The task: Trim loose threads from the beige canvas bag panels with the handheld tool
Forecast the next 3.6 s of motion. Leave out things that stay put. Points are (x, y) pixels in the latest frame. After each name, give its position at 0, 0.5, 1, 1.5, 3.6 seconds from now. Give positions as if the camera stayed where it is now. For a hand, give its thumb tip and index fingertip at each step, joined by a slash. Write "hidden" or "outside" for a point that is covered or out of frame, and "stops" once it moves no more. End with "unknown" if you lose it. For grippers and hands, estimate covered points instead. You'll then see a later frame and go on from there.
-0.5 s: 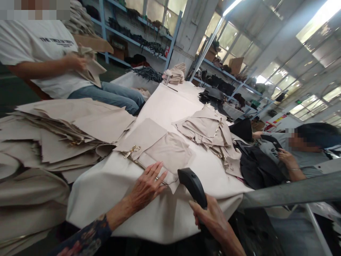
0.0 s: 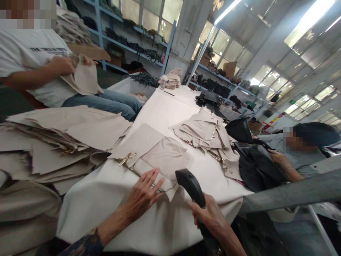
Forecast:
black handheld thread trimmer: (192, 188) (201, 175) (159, 174) (150, 159) hidden
beige canvas bag panel with zipper: (153, 156) (158, 160) (162, 150) (162, 145) hidden
left hand: (161, 190)/(165, 180) (140, 163)/(139, 157) (127, 156)/(133, 155) (130, 155)/(135, 154) unknown
right hand: (190, 201)/(194, 206) (194, 187)/(199, 197) (155, 192)/(160, 191) (145, 172)/(149, 177) unknown

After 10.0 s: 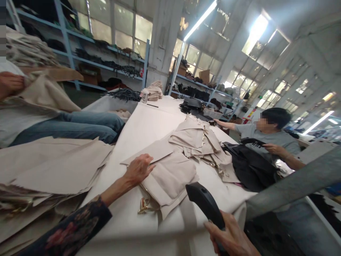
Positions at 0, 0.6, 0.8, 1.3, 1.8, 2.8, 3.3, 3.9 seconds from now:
black handheld thread trimmer: (209, 196) (207, 174) (202, 167) (195, 172) (169, 178) (200, 193) (193, 198) (218, 205)
beige canvas bag panel with zipper: (164, 173) (162, 171) (160, 172) (163, 175) (171, 157) (181, 170) (191, 174) (188, 182)
left hand: (155, 164)/(154, 162) (188, 194)/(185, 180) (189, 196)/(186, 181) (148, 163)/(146, 164) (154, 159)/(152, 161) (178, 183)/(175, 183) (179, 188)/(178, 189) (184, 190)/(179, 190)

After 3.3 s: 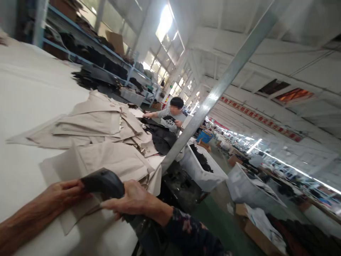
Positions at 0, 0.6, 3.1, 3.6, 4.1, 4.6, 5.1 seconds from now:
black handheld thread trimmer: (111, 185) (137, 176) hidden hidden (142, 183) (118, 186) (85, 192)
beige canvas bag panel with zipper: (107, 164) (107, 172) hidden hidden outside outside outside
left hand: (90, 187)/(87, 189) (96, 185)/(88, 190) unknown
right hand: (103, 212)/(115, 213) (131, 190)/(137, 196) unknown

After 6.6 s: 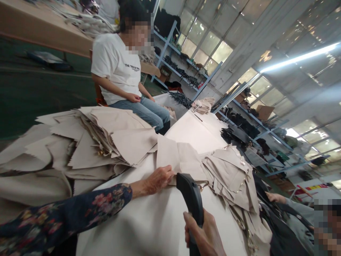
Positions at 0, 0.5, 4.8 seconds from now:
black handheld thread trimmer: (192, 196) (203, 204) hidden
beige canvas bag panel with zipper: (180, 160) (180, 165) (164, 192)
left hand: (171, 176)/(171, 180) (172, 179)/(172, 186) (181, 169)/(180, 170)
right hand: (185, 210)/(186, 218) (195, 216)/(196, 227) unknown

